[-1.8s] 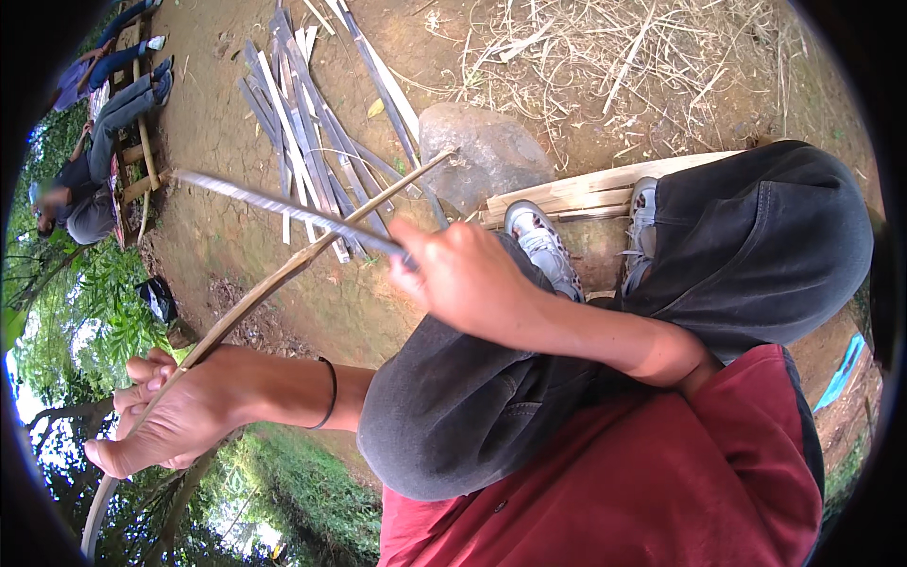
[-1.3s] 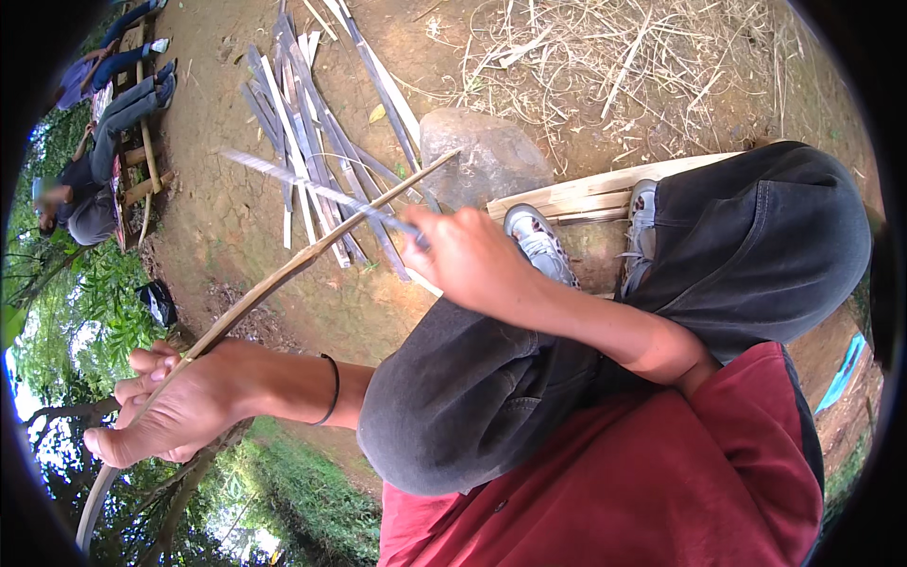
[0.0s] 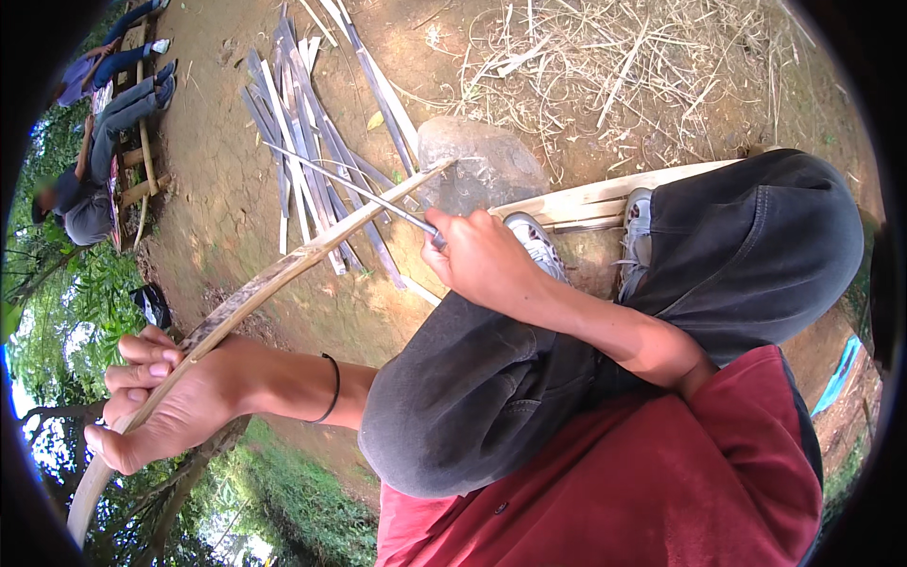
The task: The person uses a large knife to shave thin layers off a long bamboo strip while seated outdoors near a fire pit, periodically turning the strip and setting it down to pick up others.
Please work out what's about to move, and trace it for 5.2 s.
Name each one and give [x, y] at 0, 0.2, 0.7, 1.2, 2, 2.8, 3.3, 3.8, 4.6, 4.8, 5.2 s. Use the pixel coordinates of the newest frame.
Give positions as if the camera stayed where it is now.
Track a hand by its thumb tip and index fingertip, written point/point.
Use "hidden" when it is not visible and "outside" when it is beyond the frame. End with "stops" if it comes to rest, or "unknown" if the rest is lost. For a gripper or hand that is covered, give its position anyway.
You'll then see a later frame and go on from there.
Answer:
large knife with red handle: [383, 203] [452, 182] [450, 185] [442, 190] [405, 186] [421, 180] [447, 185] [457, 179] [342, 205] [457, 168] [406, 191]
left hand: [99, 452]/[152, 400] [95, 451]/[149, 401] [89, 440]/[147, 409] [80, 431]/[138, 395] [108, 447]/[157, 407] [89, 437]/[146, 400] [79, 436]/[139, 396] [71, 427]/[132, 409] [80, 420]/[142, 404] [80, 430]/[143, 407] [89, 446]/[146, 405]
right hand: [443, 235]/[448, 229] [464, 210]/[469, 208] [470, 207]/[473, 201] [459, 216]/[465, 209] [445, 229]/[450, 216] [447, 215]/[454, 210] [458, 213]/[464, 209] [463, 208]/[470, 209] [414, 232]/[420, 225] [464, 203]/[471, 200] [433, 228]/[440, 223]

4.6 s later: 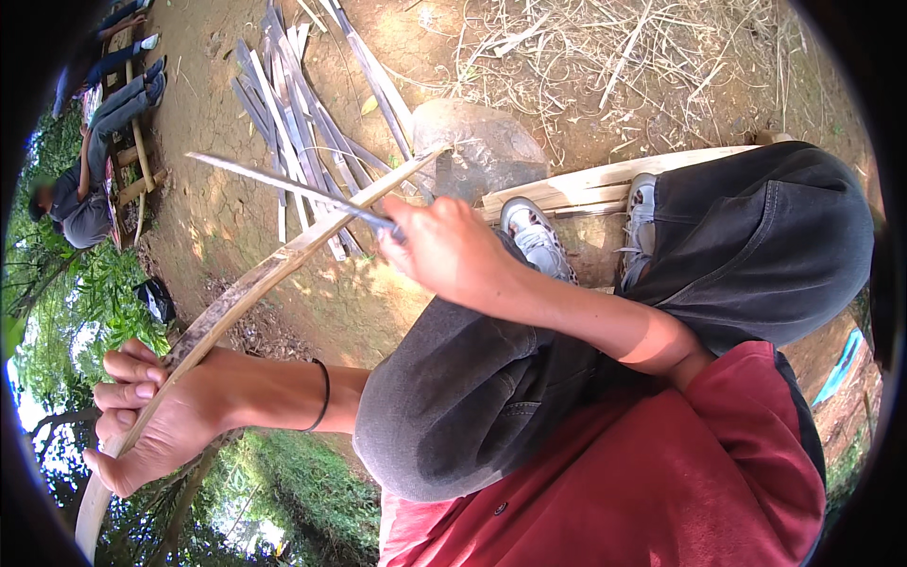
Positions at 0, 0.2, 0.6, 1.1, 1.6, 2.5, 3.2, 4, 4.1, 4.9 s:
long bamboo strip with dark patch: [247, 288] [239, 295] [241, 293] [239, 307] [238, 291] [236, 298] [246, 313] [241, 303] [249, 288] [162, 321]
large knife with red handle: [332, 201] [452, 155] [398, 183] [432, 178] [457, 158] [368, 189] [353, 211] [447, 168] [404, 169] [426, 56]
left hand: [89, 452]/[144, 427] [90, 462]/[145, 431] [100, 476]/[148, 429] [99, 476]/[152, 430] [89, 469]/[141, 425] [106, 472]/[138, 425] [115, 475]/[157, 434] [101, 457]/[147, 433] [93, 434]/[142, 422] [95, 416]/[131, 391]
right hand: [407, 225]/[413, 217] [460, 192]/[467, 187] [426, 221]/[434, 215] [444, 207]/[449, 199] [464, 194]/[474, 193] [415, 225]/[427, 216] [417, 247]/[420, 228] [462, 189]/[471, 184] [447, 198]/[456, 192] [441, 85]/[457, 92]

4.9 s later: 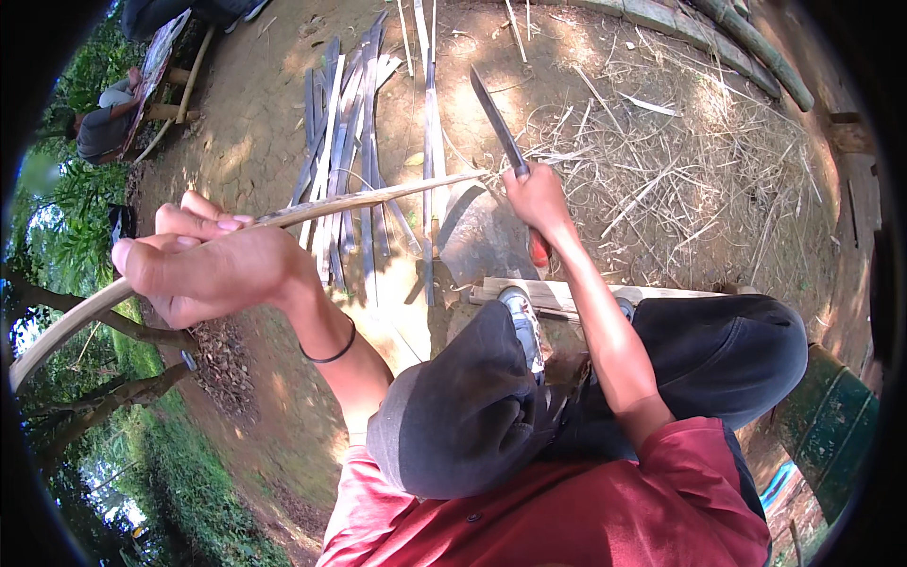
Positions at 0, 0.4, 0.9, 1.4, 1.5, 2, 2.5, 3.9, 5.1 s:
long bamboo strip with dark patch: [276, 218] [298, 213] [311, 238] [308, 250] [306, 254] [297, 254] [296, 262] [299, 278] [287, 285]
large knife with red handle: [509, 146] [479, 139] [451, 204] [456, 213] [476, 218] [469, 218] [463, 217] [470, 225] [437, 211]
left hand: [114, 253]/[179, 260] [126, 220]/[185, 241] [130, 285]/[169, 275] [129, 304]/[152, 303] [130, 310]/[150, 309] [130, 312]/[139, 308] [135, 315]/[131, 326] [159, 345]/[136, 335] [161, 366]/[137, 362]
right hand: [510, 174]/[517, 184] [494, 173]/[504, 188] [476, 246]/[480, 244] [482, 247]/[487, 242] [487, 246]/[492, 240] [486, 241]/[492, 237] [483, 251]/[488, 246] [483, 247]/[488, 242] [461, 241]/[466, 240]

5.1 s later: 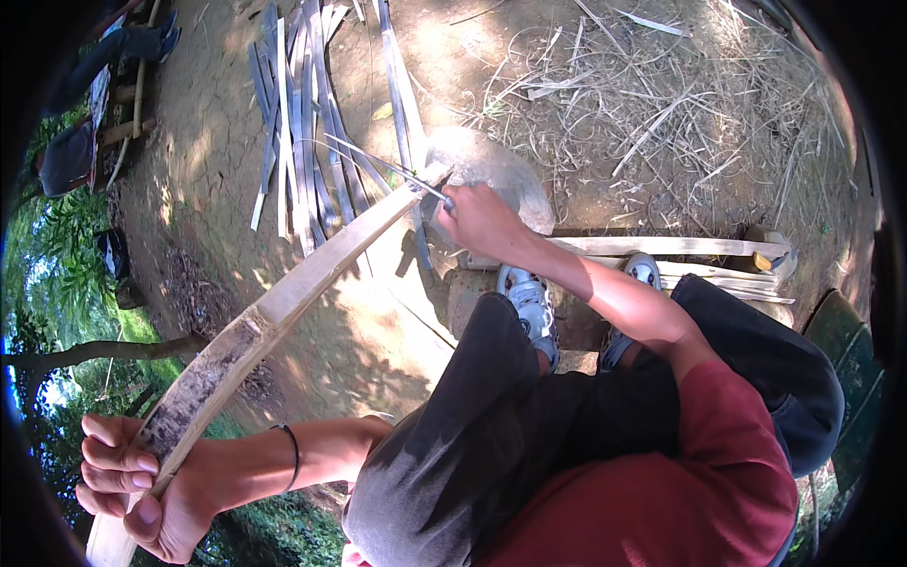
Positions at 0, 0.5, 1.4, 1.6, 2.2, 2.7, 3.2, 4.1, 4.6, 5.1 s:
long bamboo strip with dark patch: [232, 350] [229, 332] [233, 337] [240, 337] [235, 333] [225, 331] [215, 338] [205, 359] [217, 363] [234, 346]
large knife with red handle: [412, 179] [423, 167] [436, 165] [431, 176] [449, 171] [385, 198] [349, 226] [314, 245] [321, 254] [413, 198]
left hand: [145, 499]/[127, 496] [138, 480]/[115, 479] [149, 476]/[113, 478] [147, 475]/[114, 478] [134, 465]/[109, 468] [112, 456]/[101, 461] [116, 425]/[105, 455] [93, 429]/[119, 449] [75, 470]/[116, 469] [70, 473]/[113, 476]
right hand: [447, 211]/[454, 207] [460, 200]/[467, 192] [466, 198]/[473, 190] [469, 202]/[473, 197] [465, 197]/[469, 189] [443, 237]/[445, 224] [416, 277]/[419, 256] [391, 312]/[399, 281] [400, 320]/[408, 288] [437, 265]/[447, 247]

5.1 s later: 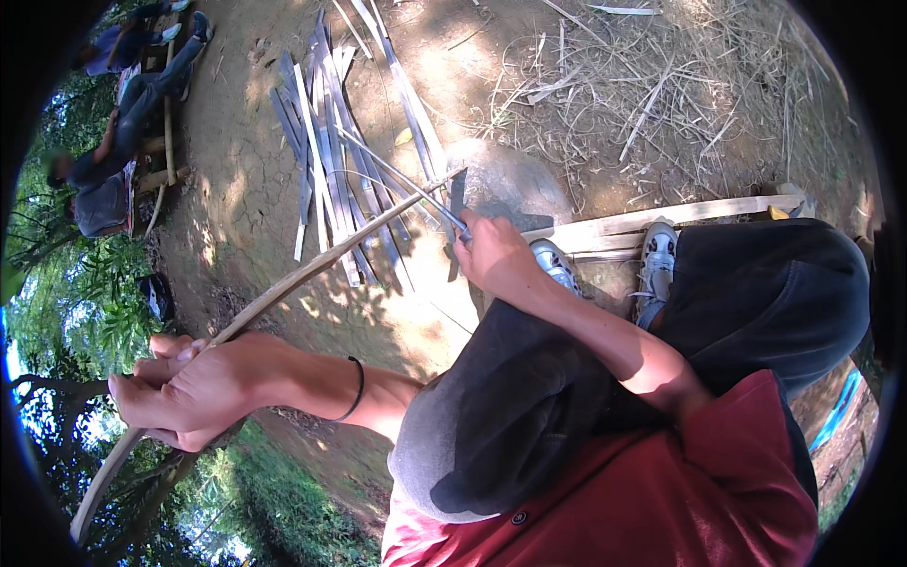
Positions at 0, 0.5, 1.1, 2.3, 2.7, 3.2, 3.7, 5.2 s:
long bamboo strip with dark patch: [281, 288] [278, 291] [269, 287] [253, 279] [253, 278] [261, 285] [265, 274] [269, 269]
large knife with red handle: [425, 196] [428, 198] [388, 205] [419, 189] [421, 192] [394, 207] [437, 184] [449, 189]
left hand: [111, 386]/[155, 389] [105, 384]/[151, 394] [96, 366]/[135, 367] [83, 347]/[106, 333] [97, 343]/[128, 343] [120, 361]/[142, 377] [133, 334]/[140, 360] [128, 334]/[141, 354]
right hand: [454, 249]/[461, 233] [458, 248]/[466, 231] [454, 246]/[462, 228] [461, 229]/[469, 219] [454, 235]/[460, 221] [449, 249]/[454, 233] [470, 225]/[476, 215] [483, 224]/[487, 214]

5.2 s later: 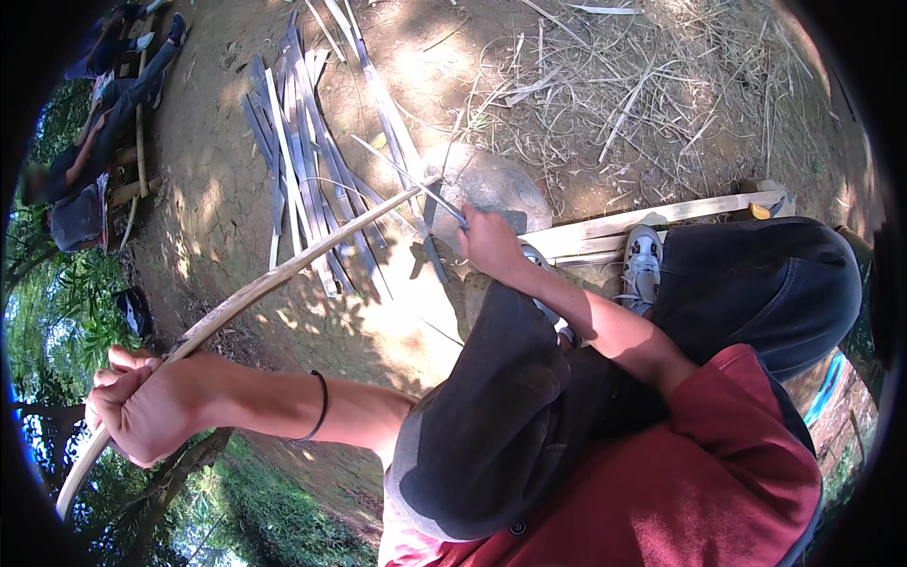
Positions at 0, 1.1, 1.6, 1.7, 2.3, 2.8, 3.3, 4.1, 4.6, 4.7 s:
long bamboo strip with dark patch: [249, 293] [240, 298] [236, 304] [234, 309] [218, 337] [213, 343] [223, 341] [247, 349] [256, 340] [255, 337]
large knife with red handle: [431, 194] [465, 190] [439, 193] [445, 190] [355, 229] [316, 265] [326, 255] [364, 239] [427, 208] [392, 227]
left hand: [106, 373]/[122, 395] [115, 373]/[120, 391] [113, 374]/[127, 383] [112, 375]/[135, 393] [125, 379]/[142, 395] [144, 379]/[141, 407] [146, 387]/[130, 421] [163, 417]/[150, 442] [157, 418]/[140, 440] [155, 413]/[141, 441]
right hand: [466, 230]/[470, 220] [481, 220]/[486, 209] [473, 228]/[477, 216] [477, 226]/[481, 213] [413, 262]/[416, 248] [386, 306]/[388, 283] [402, 305]/[403, 281] [428, 291]/[429, 264] [455, 261]/[459, 244] [448, 274]/[450, 256]

